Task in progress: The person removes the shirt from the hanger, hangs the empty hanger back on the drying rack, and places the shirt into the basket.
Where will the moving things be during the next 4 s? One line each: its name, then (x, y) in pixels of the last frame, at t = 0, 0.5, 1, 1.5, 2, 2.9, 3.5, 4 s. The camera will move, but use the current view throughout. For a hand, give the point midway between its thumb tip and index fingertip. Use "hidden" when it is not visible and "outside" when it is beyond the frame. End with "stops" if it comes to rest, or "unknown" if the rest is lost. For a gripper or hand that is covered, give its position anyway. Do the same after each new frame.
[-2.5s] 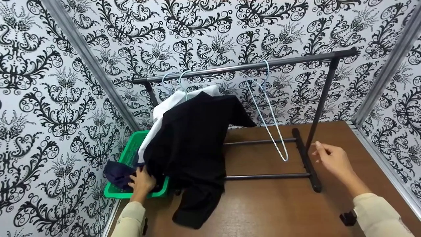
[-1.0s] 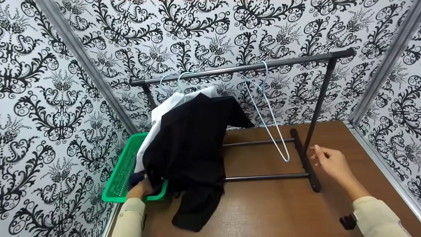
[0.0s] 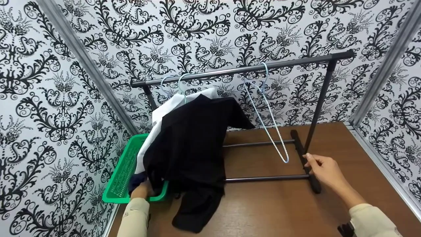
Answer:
navy blue shirt: (137, 180) (135, 180) (148, 192) stops
left hand: (156, 186) (156, 182) (169, 187) (196, 181) (202, 183) (196, 184) stops
right hand: (307, 157) (305, 160) (301, 162) (290, 166) (278, 169) (266, 171) (263, 171) (244, 161)

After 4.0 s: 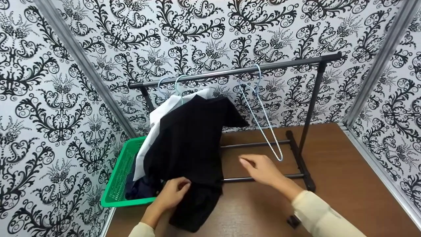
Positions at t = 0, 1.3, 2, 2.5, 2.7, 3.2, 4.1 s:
black shirt: (189, 151) (200, 142) (205, 156) (221, 161) (228, 161) (228, 160) (228, 157)
mint green hanger: (182, 100) (182, 100) (190, 100) (207, 102) (212, 104) stops
left hand: (192, 186) (192, 187) (196, 191) (196, 188) (197, 187) (199, 185) (200, 188)
right hand: (240, 161) (167, 138) (200, 142) (234, 129) (243, 124) (248, 122) (249, 117)

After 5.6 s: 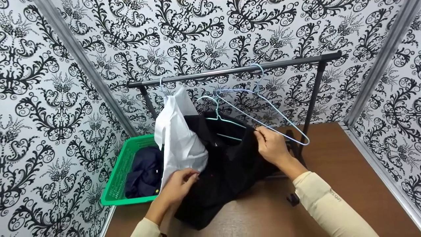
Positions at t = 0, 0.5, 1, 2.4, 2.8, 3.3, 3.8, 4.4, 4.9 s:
mint green hanger: (220, 124) (220, 126) (216, 129) (215, 131) (213, 130) (212, 130) (210, 129) stops
left hand: (200, 177) (210, 152) (218, 122) (217, 125) (212, 123) (208, 122) (205, 121) (203, 120) (199, 120)
right hand: (257, 135) (257, 136) (254, 139) (247, 138) (250, 138) (254, 139) (258, 137) (261, 134) (266, 134)

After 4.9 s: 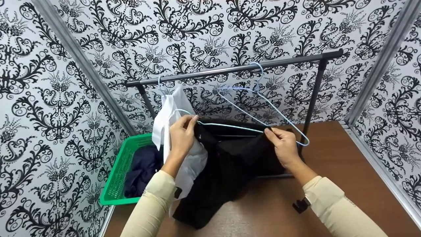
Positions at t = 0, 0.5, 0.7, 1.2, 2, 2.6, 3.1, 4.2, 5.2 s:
mint green hanger: (209, 127) (210, 129) (211, 129) (210, 129) (212, 131) (213, 134) (214, 134) (216, 136) (225, 136)
left hand: (198, 119) (200, 120) (201, 121) (198, 122) (199, 124) (202, 126) (203, 127) (215, 127) (226, 131)
right hand: (265, 133) (272, 128) (274, 129) (271, 124) (265, 128) (263, 134) (268, 132) (248, 142) (244, 143)

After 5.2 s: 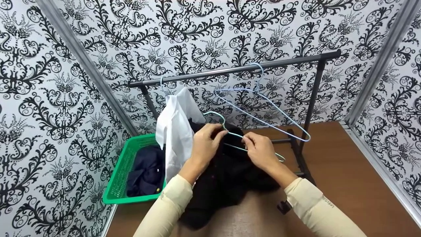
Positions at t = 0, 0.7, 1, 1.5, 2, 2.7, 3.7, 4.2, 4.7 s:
mint green hanger: (226, 136) (233, 135) (236, 137) (236, 139) (236, 140) (238, 141) (247, 141) (252, 140) (255, 138)
left hand: (227, 131) (228, 134) (223, 128) (232, 136) (232, 137) (228, 137) (221, 136) (219, 136) (215, 137)
right hand: (244, 142) (251, 142) (253, 143) (254, 144) (255, 145) (257, 145) (268, 143) (273, 142) (276, 140)

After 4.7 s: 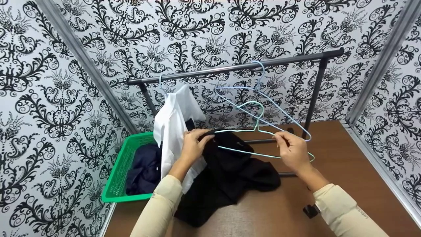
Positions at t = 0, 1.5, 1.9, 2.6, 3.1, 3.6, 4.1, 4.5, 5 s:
mint green hanger: (255, 137) (264, 130) (262, 126) (250, 120) (243, 110) (232, 100) (230, 100) stops
left hand: (215, 135) (206, 136) (210, 138) (210, 140) (211, 140) (214, 143) (215, 144) (216, 143) (218, 145)
right hand: (277, 140) (290, 136) (284, 132) (274, 129) (266, 119) (251, 110) (246, 114) (247, 117) (246, 117)

